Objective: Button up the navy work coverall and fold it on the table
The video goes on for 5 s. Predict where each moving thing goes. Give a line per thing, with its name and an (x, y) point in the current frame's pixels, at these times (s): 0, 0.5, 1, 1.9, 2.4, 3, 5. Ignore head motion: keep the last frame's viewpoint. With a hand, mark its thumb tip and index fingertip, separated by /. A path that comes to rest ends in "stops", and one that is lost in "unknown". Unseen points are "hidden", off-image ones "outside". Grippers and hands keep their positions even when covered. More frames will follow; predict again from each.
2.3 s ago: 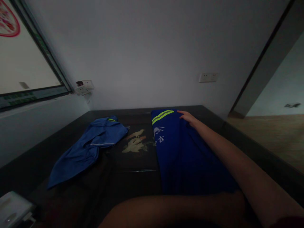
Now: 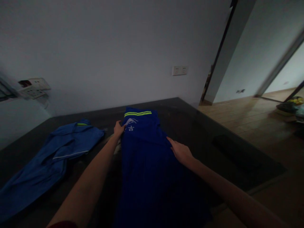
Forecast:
navy work coverall with reflective stripe: (148, 152) (144, 156) (143, 162) (139, 165) (138, 168) (138, 166) (140, 169)
left hand: (126, 125)/(121, 122) (118, 144)/(119, 137) (115, 201)/(118, 186) outside outside outside outside
right hand: (172, 147)/(167, 138) (173, 157)/(168, 146) (180, 192)/(175, 182) (188, 216)/(172, 207) outside outside unknown

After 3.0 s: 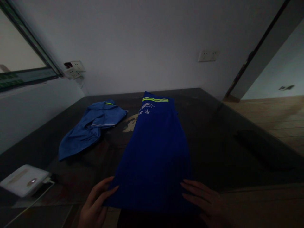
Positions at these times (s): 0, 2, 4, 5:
navy work coverall with reflective stripe: (158, 141) (159, 143) (163, 158) (162, 156)
left hand: (105, 199)/(117, 188) (118, 200)/(114, 204) (143, 189)/(149, 190) (152, 139)/(153, 130)

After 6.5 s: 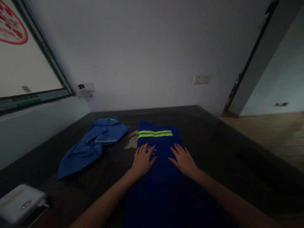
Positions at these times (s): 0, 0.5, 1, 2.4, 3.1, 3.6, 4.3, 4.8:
navy work coverall with reflective stripe: (162, 184) (164, 175) (163, 164) (158, 148) stops
left hand: (155, 156)/(154, 146) (154, 137)/(154, 132) (151, 133)/(152, 130) (146, 119)/(147, 118) (145, 119)/(145, 118) (144, 116)/(142, 116) (146, 112)/(146, 114) (147, 111)/(146, 114)
right hand: (169, 157)/(171, 147) (165, 133)/(167, 129) (165, 134)/(168, 130) (150, 119)/(150, 118) (148, 118)/(148, 120) (149, 117)/(149, 118) (150, 112)/(149, 114) (150, 113)/(151, 112)

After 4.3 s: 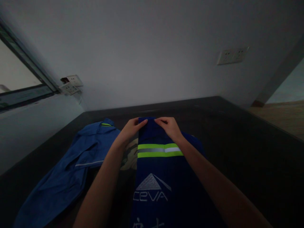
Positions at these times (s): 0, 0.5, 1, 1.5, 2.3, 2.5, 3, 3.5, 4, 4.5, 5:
navy work coverall with reflective stripe: (170, 190) (169, 192) (170, 192) (176, 194) (179, 212) (179, 217) (178, 210) (173, 178) (174, 182) (175, 188) (180, 214)
left hand: (148, 121)/(149, 122) (149, 119)/(149, 123) (150, 128)/(150, 127) (161, 137)/(160, 128) (142, 136)/(142, 132) (143, 147)/(138, 152) (146, 152)/(144, 152) (146, 133)/(142, 129) (165, 147)/(165, 139) (161, 147)/(163, 139) outside/(179, 204)
right hand: (154, 121)/(152, 122) (155, 120)/(156, 118) (160, 115)/(158, 115) (176, 118)/(173, 115) (199, 139)/(198, 136) (198, 145)/(204, 151) (196, 150)/(195, 146) (189, 131)/(188, 126) (177, 150)/(171, 140) (178, 151)/(173, 140) (201, 211)/(186, 187)

